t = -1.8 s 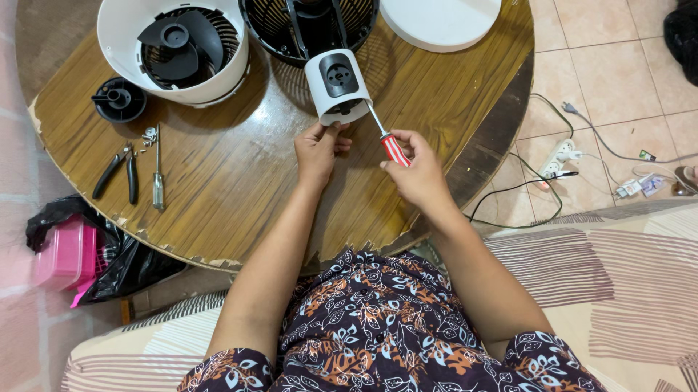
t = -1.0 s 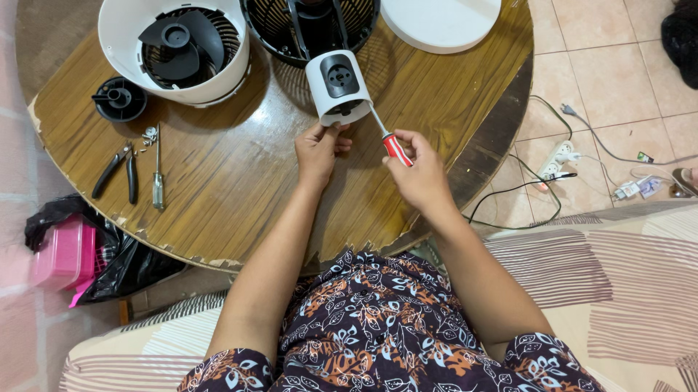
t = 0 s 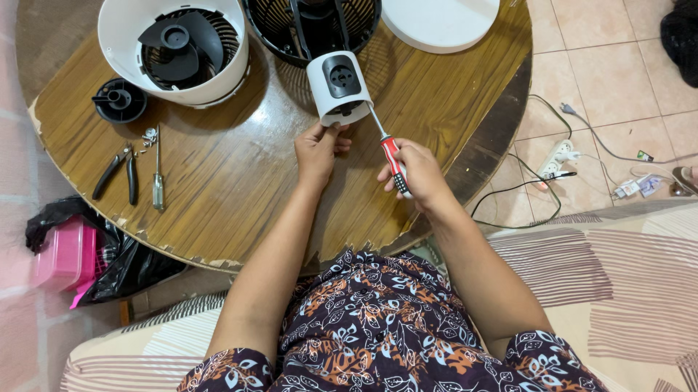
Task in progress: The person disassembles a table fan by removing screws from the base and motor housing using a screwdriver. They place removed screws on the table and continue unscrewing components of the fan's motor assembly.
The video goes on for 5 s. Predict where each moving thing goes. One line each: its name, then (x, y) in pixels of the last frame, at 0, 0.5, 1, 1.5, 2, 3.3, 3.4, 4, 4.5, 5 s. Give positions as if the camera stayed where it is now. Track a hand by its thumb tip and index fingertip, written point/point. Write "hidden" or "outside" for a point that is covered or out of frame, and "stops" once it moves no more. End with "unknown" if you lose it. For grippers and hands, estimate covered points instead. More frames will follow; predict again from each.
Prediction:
right hand: (399, 150)/(383, 143) (391, 160)/(402, 125) (392, 158)/(393, 140) (399, 154)/(384, 148) (385, 166)/(396, 137) (393, 169)/(404, 138) (390, 168)/(403, 135) (386, 163)/(393, 139) (399, 157)/(383, 150) (382, 162)/(390, 143)

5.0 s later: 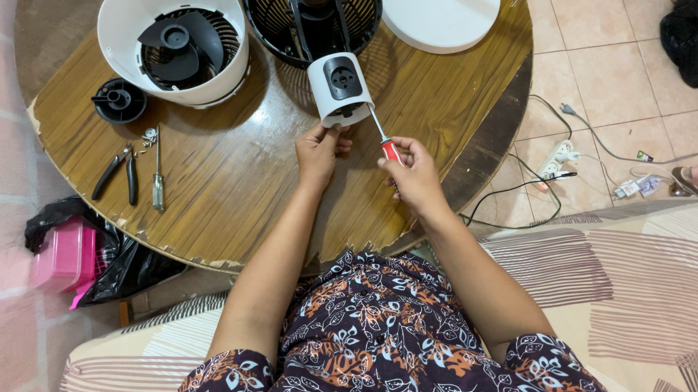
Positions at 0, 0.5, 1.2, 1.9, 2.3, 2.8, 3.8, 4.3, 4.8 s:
red and white handled screwdriver: (388, 146) (388, 147) (388, 150) (388, 150) (389, 150) (380, 160) (333, 166) (339, 167) (424, 131)
fan motor assembly with white housing and black grille: (334, 65) (335, 66) (334, 66) (335, 67) (336, 66) (334, 69) (320, 86) stops
left hand: (337, 123)/(344, 124) (336, 124)/(343, 123) (337, 123)/(344, 124) (337, 124)/(344, 125) (336, 124)/(345, 124) (332, 125)/(342, 125) (260, 146)/(278, 145) (270, 147)/(279, 152) (373, 162)/(375, 167)
right hand: (383, 162)/(391, 143) (381, 167)/(391, 140) (386, 168)/(392, 146) (385, 167)/(391, 143) (387, 168)/(392, 144) (383, 177)/(381, 155) (336, 183)/(326, 162) (340, 189)/(333, 163) (435, 150)/(441, 134)

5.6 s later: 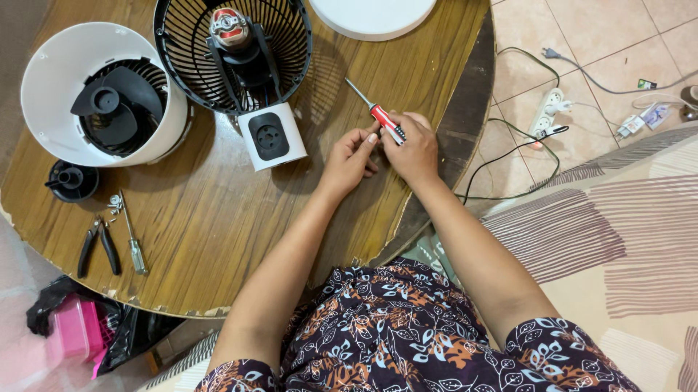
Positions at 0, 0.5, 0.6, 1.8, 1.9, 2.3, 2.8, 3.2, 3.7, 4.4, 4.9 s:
small metal screw: hidden hidden hidden hidden hidden hidden (60, 247) (84, 228) hidden hidden hidden
left hand: (372, 138)/(375, 145) (373, 140)/(377, 147) (373, 141)/(376, 149) (228, 238)/(234, 236) (206, 249)/(214, 247) (130, 269)/(141, 266) (67, 248)/(71, 248) (59, 252)/(64, 252) (77, 258)/(75, 258) (85, 265)/(85, 261) (113, 259)/(114, 256)
right hand: (384, 130)/(391, 116) (384, 133)/(391, 114) (383, 133)/(392, 116) (214, 260)/(186, 263) (187, 272)/(159, 277) (110, 287)/(77, 295) (79, 247)/(52, 241) (92, 230)/(76, 215) (84, 234)/(74, 221) (69, 245)/(65, 237) (130, 250)/(127, 245)

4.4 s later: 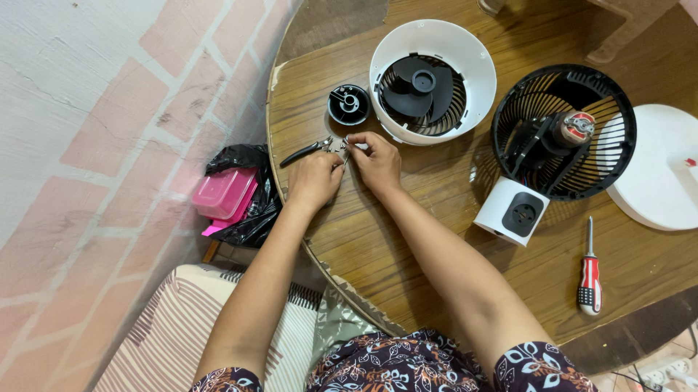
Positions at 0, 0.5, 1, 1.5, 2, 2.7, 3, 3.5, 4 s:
red and white handled screwdriver: (590, 268) (590, 268) (590, 268) (570, 255) (562, 251) (512, 228) (511, 246) (509, 258) (506, 257)
fan motor assembly with white housing and black grille: (527, 182) (527, 182) (527, 182) (527, 182) (527, 182) (527, 182) (521, 179) (549, 171) (550, 168)
left hand: (341, 168)/(340, 164) (374, 188)/(372, 185) (457, 244)/(452, 238) (536, 298)/(531, 291) (559, 304)/(556, 299) (482, 233)/(469, 201) (495, 225)/(495, 201) (534, 219)/(520, 211) (533, 226)/(532, 215)
right hand: (349, 146)/(352, 138) (387, 193)/(388, 188) (466, 258)/(466, 248) (587, 301)/(595, 298) (593, 286)/(617, 278) (543, 263)/(546, 246) (542, 284)/(544, 266) (542, 296)/(541, 282) (543, 292)/(534, 278)

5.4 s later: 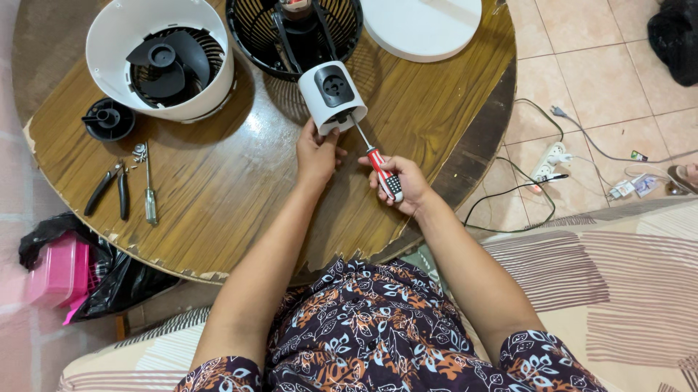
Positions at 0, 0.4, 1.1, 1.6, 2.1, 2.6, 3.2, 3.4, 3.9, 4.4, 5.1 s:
right hand: (385, 163)/(361, 161) (373, 161)/(361, 162) (380, 160)/(365, 151) (367, 170)/(369, 143) (375, 170)/(379, 145) (386, 159)/(365, 163) (381, 158)/(370, 157) (382, 164)/(368, 159) (382, 159)/(374, 154) (380, 175)/(383, 146) (382, 175)/(385, 149)

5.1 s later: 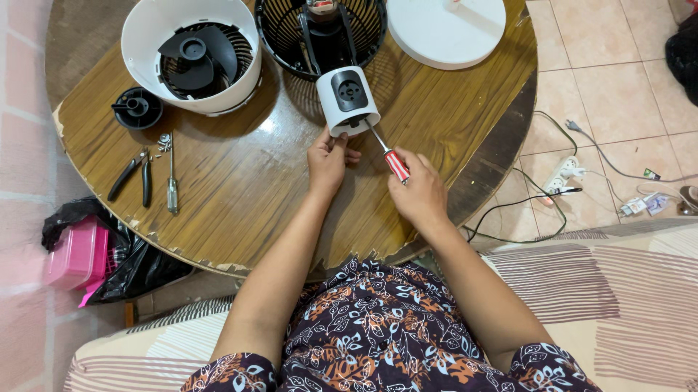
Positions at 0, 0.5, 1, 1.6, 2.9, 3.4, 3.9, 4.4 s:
red and white handled screwdriver: (392, 158) (394, 160) (390, 161) (390, 160) (391, 161) (393, 163) (397, 173) (375, 172)
fan motor assembly with white housing and black grille: (339, 74) (343, 74) (339, 75) (339, 74) (339, 75) (341, 77) (343, 79) (335, 91)
left hand: (344, 134)/(341, 118) (345, 134)/(342, 116) (344, 133)/(343, 118) (343, 134)/(342, 118) (343, 135)/(343, 120) (344, 135)/(342, 118) (340, 136)/(341, 122) (319, 139)/(328, 133)
right hand: (397, 177)/(401, 151) (405, 168)/(392, 159) (399, 167)/(392, 160) (388, 172)/(394, 153) (386, 173)/(396, 149) (394, 180)/(398, 161) (402, 191)/(405, 174) (381, 189)/(378, 171)

